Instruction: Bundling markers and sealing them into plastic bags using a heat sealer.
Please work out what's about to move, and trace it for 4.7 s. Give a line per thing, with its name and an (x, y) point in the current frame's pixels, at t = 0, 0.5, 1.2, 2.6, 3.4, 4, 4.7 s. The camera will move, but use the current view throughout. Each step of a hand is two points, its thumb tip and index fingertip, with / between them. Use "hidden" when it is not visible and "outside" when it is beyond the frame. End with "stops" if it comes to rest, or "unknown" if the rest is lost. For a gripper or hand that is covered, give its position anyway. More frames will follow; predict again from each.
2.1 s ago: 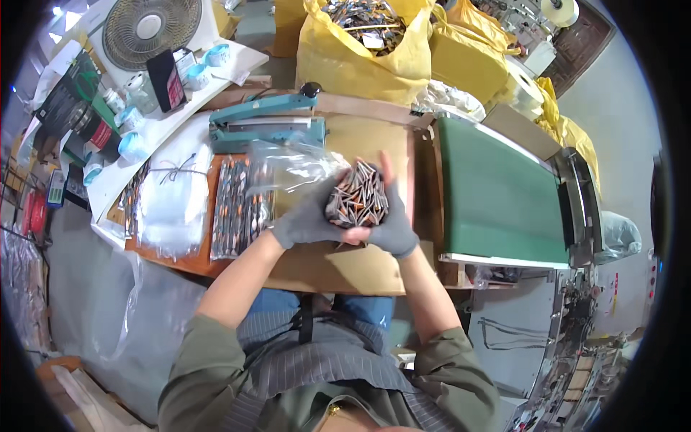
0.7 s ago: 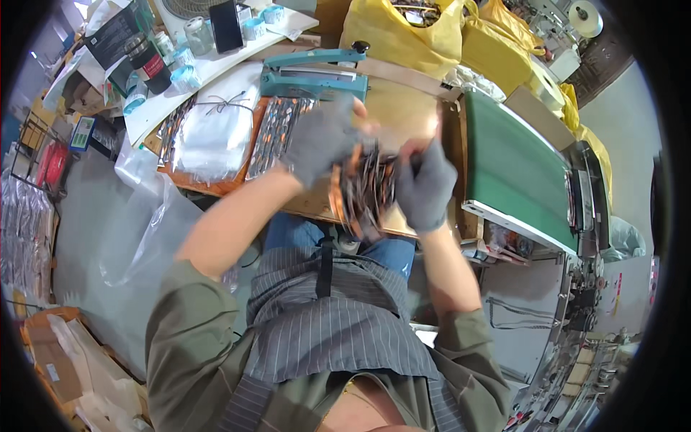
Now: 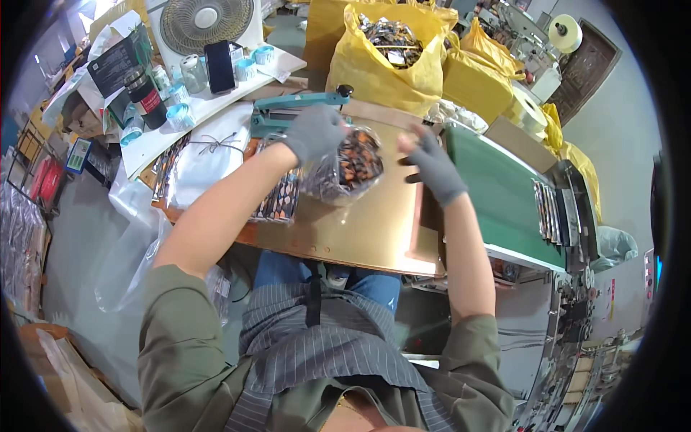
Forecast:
bundle of patterned wrapped markers: (354, 162) (373, 173) (318, 178) (272, 176) (117, 272) (178, 273) hidden
small clear plastic bag: (345, 166) (373, 169) (318, 171) (272, 172) (115, 271) (178, 273) hidden
sealed pack of patterned markers: (276, 192) (276, 192) (276, 192) (266, 193) (122, 280) (183, 285) hidden
large translucent plastic sack: (140, 265) (140, 265) (140, 265) (140, 265) (180, 292) (161, 275) (167, 267)
left hand: (346, 132)/(339, 132) (333, 124)/(329, 130) (320, 164)/(317, 158) (267, 175)/(248, 168) (121, 298)/(132, 301) (108, 298)/(120, 314) (226, 171)/(216, 172)
right hand: (405, 137)/(407, 134) (421, 146)/(419, 146) (342, 115)/(352, 119) (277, 187)/(311, 166) (142, 270)/(135, 256) (169, 232)/(142, 214) (343, 241)/(352, 222)

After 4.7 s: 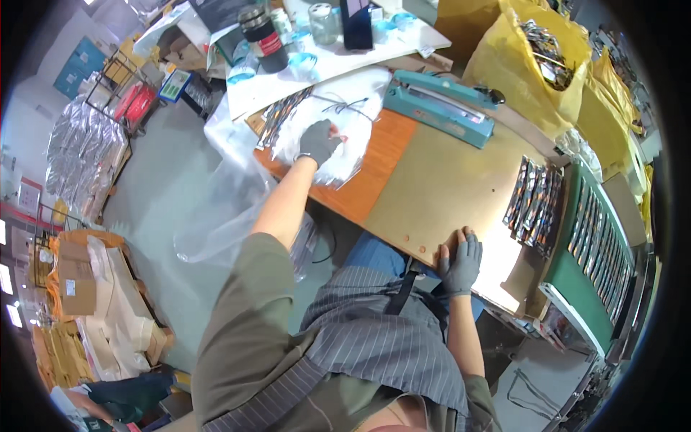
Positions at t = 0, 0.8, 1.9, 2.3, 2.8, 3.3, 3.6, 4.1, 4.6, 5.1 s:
small clear plastic bag: (327, 146) (441, 235) (381, 179) (382, 178) (444, 143) (477, 142) (492, 153) (441, 188) (459, 166) (472, 138)
bundle of patterned wrapped markers: (534, 205) (534, 205) (534, 205) (534, 205) (534, 205) (534, 205) (534, 205) (534, 205) (520, 196) (514, 163)
single patterned wrapped marker: hidden hidden (606, 249) (595, 226) (558, 173) (510, 188) (520, 197) (470, 202) (496, 184) hidden
left hand: (344, 136)/(332, 134) (441, 213)/(455, 230) (416, 203)/(414, 176) (422, 204)/(420, 178) (486, 168)/(484, 153) (514, 157)/(520, 158) (504, 201)/(517, 191) (461, 213)/(463, 211) (509, 173)/(501, 173) (507, 194)/(504, 152)
right hand: (447, 248)/(462, 231) (456, 225)/(460, 231) (603, 248)/(612, 264) (591, 231)/(594, 233) (564, 199)/(565, 198) (510, 210)/(507, 207) (503, 213)/(516, 196) (492, 177)/(486, 174) (549, 179)/(554, 202) (513, 180)/(524, 151)

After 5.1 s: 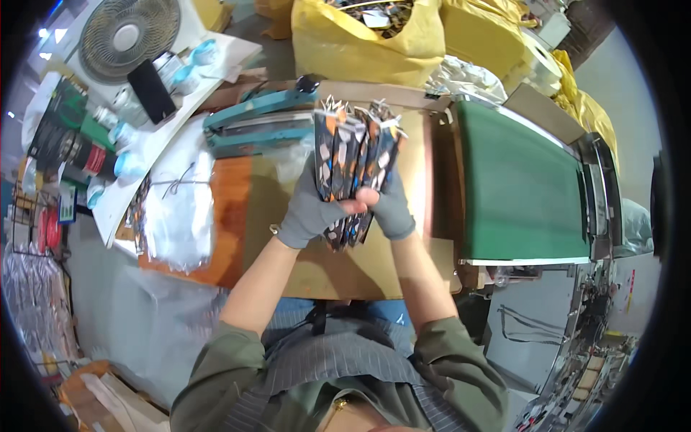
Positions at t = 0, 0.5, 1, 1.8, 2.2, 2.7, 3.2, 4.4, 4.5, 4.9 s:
small clear plastic bag: (294, 164) (267, 202) (233, 255) (316, 247) (339, 181) (298, 239) (289, 191) (274, 193) (278, 196) (254, 219)
bundle of patterned wrapped markers: (354, 167) (319, 308) (321, 341) (318, 251) (335, 193) (297, 256) (289, 197) (274, 198) (278, 202) (253, 222)
left hand: (362, 206)/(344, 155) (316, 311)/(336, 268) (310, 297)/(318, 274) (284, 202)/(278, 200) (263, 151)/(262, 159) (290, 224)/(268, 154) (282, 164)/(285, 167) (269, 213)/(261, 196) (275, 236)/(267, 223) (188, 217)/(183, 217)
right hand: (358, 191)/(371, 138) (297, 286)/(326, 203) (314, 251)/(296, 228) (380, 225)/(377, 222) (413, 142)/(412, 146) (341, 212)/(354, 210) (284, 72)/(303, 62) (277, 233)/(291, 204) (279, 241)/(291, 218) (344, 269)/(349, 251)

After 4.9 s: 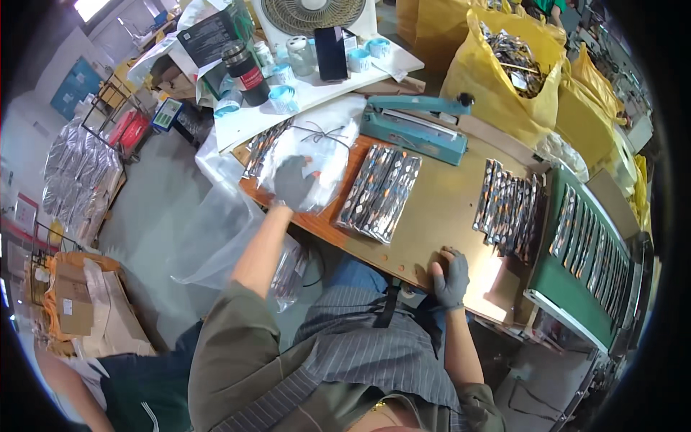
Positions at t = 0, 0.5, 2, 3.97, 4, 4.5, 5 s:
small clear plastic bag: (306, 173) (364, 168) (414, 168) hidden hidden (442, 230) (456, 218)
bundle of patterned wrapped markers: (510, 208) (510, 208) (473, 197) (424, 296) (424, 296) (416, 290) (452, 218)
left hand: (316, 167)/(309, 166) (364, 172)/(366, 184) (454, 201)/(444, 176) (433, 257)/(451, 260) (432, 258)/(449, 259) (408, 254)/(397, 260) (445, 178)/(437, 175)
right hand: (434, 264)/(443, 251) (410, 250)/(418, 237) (562, 203)/(565, 199) (444, 236)/(442, 214) (444, 243)/(431, 228) (470, 258)/(426, 243) (496, 218)/(501, 211)

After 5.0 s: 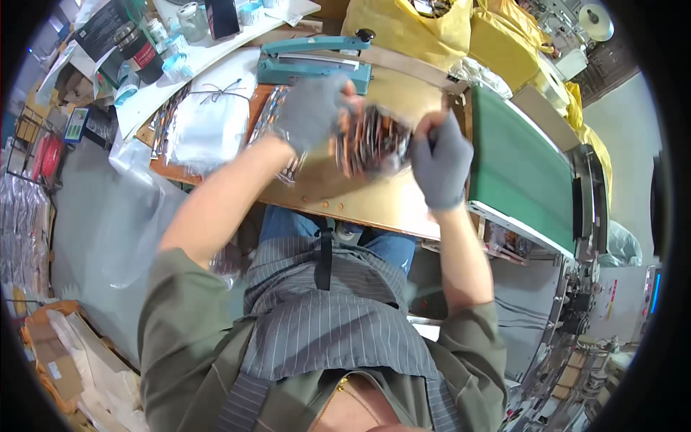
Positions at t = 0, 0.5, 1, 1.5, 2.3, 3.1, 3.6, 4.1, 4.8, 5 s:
large translucent plastic sack: (151, 232) (151, 232) (151, 232) (151, 232) (151, 232) (191, 249) (173, 242) stops
small clear plastic bag: (275, 130) (275, 130) (275, 130) (275, 130) (275, 130) (100, 218) (182, 232) (182, 232) hidden hidden
bundle of patterned wrapped markers: (275, 130) (275, 130) (275, 130) (275, 130) (275, 130) (100, 219) (182, 232) (182, 232) hidden hidden
small clear plastic bag: (374, 140) (393, 115) (347, 117) (315, 115) (305, 114) (94, 207) (179, 225) (179, 225) hidden hidden
bundle of patterned wrapped markers: (369, 140) (391, 120) (347, 127) (314, 122) (305, 118) (97, 211) (179, 225) (179, 225) hidden hidden
small clear plastic bag: hidden hidden hidden hidden hidden hidden hidden hidden (259, 147) (286, 146)
left hand: (353, 100)/(344, 99) (370, 66)/(372, 65) (363, 68)/(360, 45) (314, 92)/(314, 92) (269, 111)/(255, 114) (134, 275)/(127, 283) (115, 272)/(125, 276) (88, 251)/(88, 247) (261, 130)/(264, 142) (319, 160)/(318, 165)
right hand: (418, 133)/(422, 125) (461, 98)/(460, 97) (393, 74)/(398, 94) (338, 12)/(357, 12) (365, 58)/(379, 63) (111, 215)/(105, 191) (194, 176)/(180, 166) (287, 165)/(294, 137) (356, 190)/(368, 173) (333, 181)/(335, 178)

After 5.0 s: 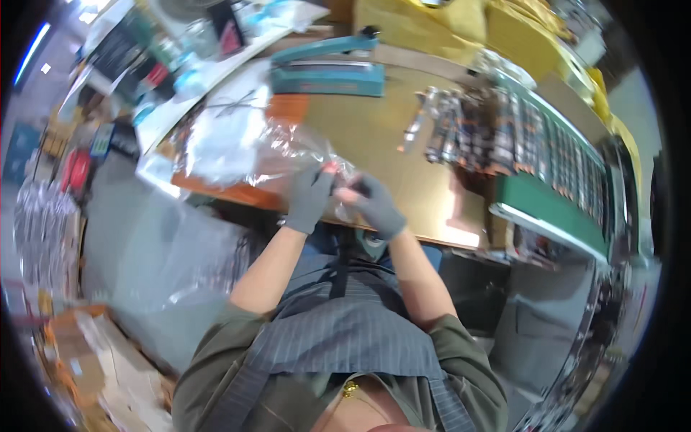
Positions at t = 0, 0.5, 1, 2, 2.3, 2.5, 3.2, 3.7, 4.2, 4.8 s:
small clear plastic bag: (297, 157) (336, 177) (298, 127) (303, 127) (310, 130) (337, 114) (337, 112) (356, 128) (328, 85) (342, 142)
bundle of patterned wrapped markers: (456, 130) (456, 130) (456, 130) (456, 130) (446, 130) (429, 134) (430, 132) (422, 131) (397, 91) (362, 250)
left hand: (331, 168)/(332, 173) (310, 175)/(317, 136) (345, 132)/(330, 113) (352, 136)/(338, 117) (364, 138)/(348, 121) (388, 133)/(376, 113) (394, 134)/(381, 105) (406, 104)/(392, 109) (393, 151)/(391, 101) (358, 209)/(388, 209)
right hand: (347, 188)/(350, 185) (399, 204)/(419, 185) (391, 214)/(415, 192) (405, 174)/(442, 153) (462, 124)/(486, 127) (456, 113)/(468, 114) (549, 167)/(548, 156) (428, 114)/(452, 124) (392, 136)/(407, 93) (370, 193)/(351, 176)

